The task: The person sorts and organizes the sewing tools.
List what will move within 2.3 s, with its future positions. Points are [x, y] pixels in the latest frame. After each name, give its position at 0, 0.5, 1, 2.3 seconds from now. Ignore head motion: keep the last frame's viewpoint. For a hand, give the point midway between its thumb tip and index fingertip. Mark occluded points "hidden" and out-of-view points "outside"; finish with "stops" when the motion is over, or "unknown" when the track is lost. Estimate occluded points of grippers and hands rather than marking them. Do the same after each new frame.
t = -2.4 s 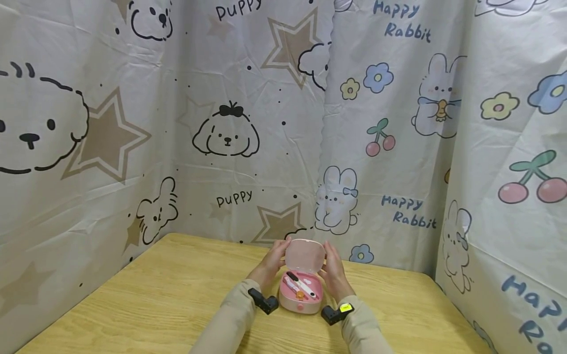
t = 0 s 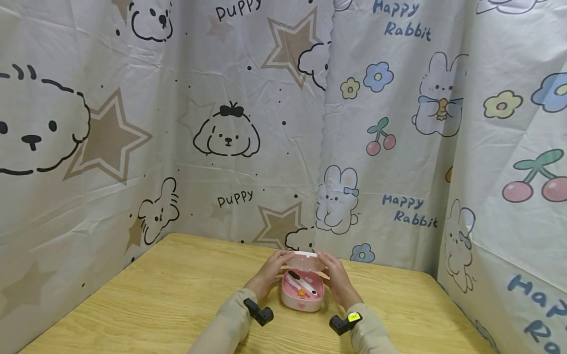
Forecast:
left hand: [293, 252] [293, 256] [293, 260] [292, 272]
right hand: [314, 252] [315, 257] [315, 261] [310, 277]

